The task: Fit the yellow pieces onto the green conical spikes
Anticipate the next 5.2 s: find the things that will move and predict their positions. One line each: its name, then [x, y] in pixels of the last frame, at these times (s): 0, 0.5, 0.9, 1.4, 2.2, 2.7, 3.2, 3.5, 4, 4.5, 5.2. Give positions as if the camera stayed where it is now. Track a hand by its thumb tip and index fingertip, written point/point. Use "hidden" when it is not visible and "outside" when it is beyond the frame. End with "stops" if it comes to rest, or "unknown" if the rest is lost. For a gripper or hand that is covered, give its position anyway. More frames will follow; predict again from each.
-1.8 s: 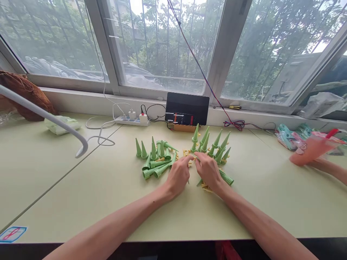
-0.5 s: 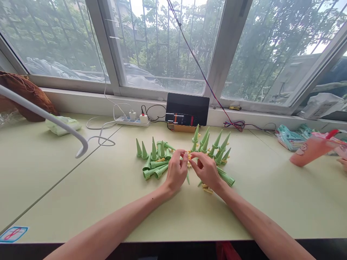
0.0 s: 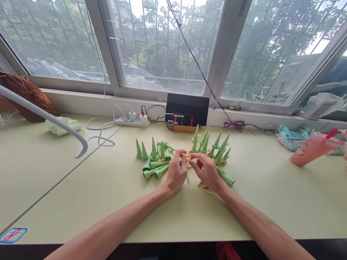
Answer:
green conical spike: [188, 176] [188, 177] [188, 178] [187, 168] [187, 170] [187, 167] [185, 163] stops
left hand: [185, 155]/[187, 155] [187, 156]/[188, 157] [184, 158]/[190, 157] [189, 165]/[193, 159] [186, 170]/[191, 159] [188, 167]/[194, 160] [187, 163]/[191, 156] stops
right hand: [190, 160]/[189, 159] [193, 158]/[190, 159] [197, 155]/[195, 156] [197, 154]/[196, 156] [196, 155]/[196, 157] [197, 155]/[195, 156] [196, 156]/[195, 158] [196, 156]/[195, 159] [196, 156]/[195, 158] [195, 156]/[194, 158] [192, 158]/[192, 159]

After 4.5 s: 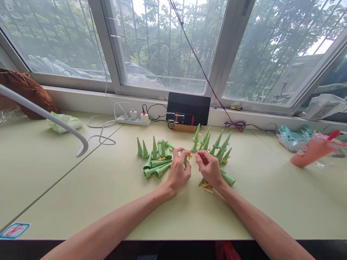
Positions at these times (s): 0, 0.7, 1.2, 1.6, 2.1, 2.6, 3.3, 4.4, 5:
right hand: [196, 155]/[195, 157] [193, 157]/[192, 158] [192, 158]/[192, 158] [193, 157]/[192, 160] [193, 157]/[195, 166] [195, 155]/[198, 169] [193, 157]/[195, 165] [191, 159]/[197, 171] [192, 158]/[196, 166]

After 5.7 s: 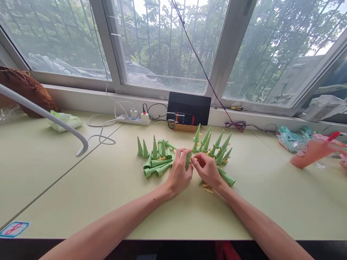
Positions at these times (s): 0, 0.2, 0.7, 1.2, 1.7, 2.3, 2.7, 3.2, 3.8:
right hand: [192, 159]/[194, 163] [192, 158]/[195, 165] [191, 160]/[194, 163] [192, 159]/[195, 166] [193, 157]/[199, 168] [193, 157]/[198, 169] [192, 157]/[195, 166] stops

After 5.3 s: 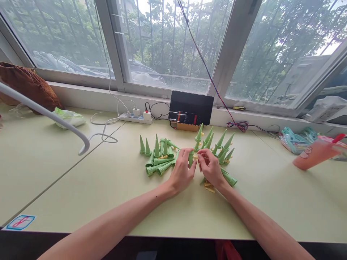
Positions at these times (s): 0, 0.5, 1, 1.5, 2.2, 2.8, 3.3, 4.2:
green conical spike: [191, 160] [191, 161] [192, 162] [194, 162] [196, 164] [198, 164] [199, 162] [200, 167]
small yellow valve piece: [196, 156] [196, 156] [196, 157] [198, 161] [200, 162] [202, 163] [204, 164] hidden
left hand: [195, 161]/[196, 152] [195, 162]/[197, 153] [198, 164]/[197, 153] [200, 165]/[199, 155] [201, 168]/[202, 158] [202, 168]/[203, 157] [204, 168]/[197, 167] [193, 166]/[203, 164]
right hand: [198, 155]/[198, 156] [198, 155]/[198, 156] [198, 155]/[197, 156] [199, 154]/[207, 168] [202, 152]/[209, 169] [204, 152]/[209, 169] [206, 153]/[212, 168] [201, 155]/[209, 168]

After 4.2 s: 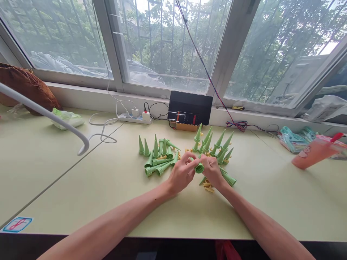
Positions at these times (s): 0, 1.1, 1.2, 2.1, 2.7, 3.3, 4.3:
green conical spike: [199, 168] [196, 165] [196, 165] [196, 165] [197, 162] [200, 160] [200, 167]
left hand: [192, 166]/[202, 164] [202, 160]/[195, 153] [202, 161]/[195, 153] [200, 169]/[203, 158] [200, 166]/[201, 153] [200, 156]/[195, 179] [203, 159]/[198, 177]

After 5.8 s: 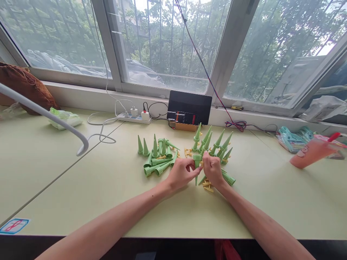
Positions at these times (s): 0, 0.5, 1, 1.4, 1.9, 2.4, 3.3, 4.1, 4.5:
green conical spike: [197, 163] [197, 162] [198, 161] [198, 161] [199, 161] [191, 158] [192, 158] [192, 159] [189, 163]
small yellow valve piece: [202, 165] [202, 164] hidden hidden hidden [197, 155] [197, 156] [197, 160] [194, 163]
left hand: [202, 168]/[191, 174] [200, 167]/[191, 173] [197, 165]/[193, 170] [197, 164]/[195, 167] [196, 163]/[196, 165] [199, 158]/[193, 165] [198, 159]/[191, 166] [197, 162]/[190, 165] [194, 160]/[195, 159]
right hand: [204, 152]/[212, 167] [202, 152]/[210, 167] [199, 153]/[208, 168] [198, 154]/[207, 168] [199, 151]/[207, 170] [203, 149]/[204, 166] [199, 152]/[199, 158] [202, 150]/[203, 166] [198, 152]/[200, 167]

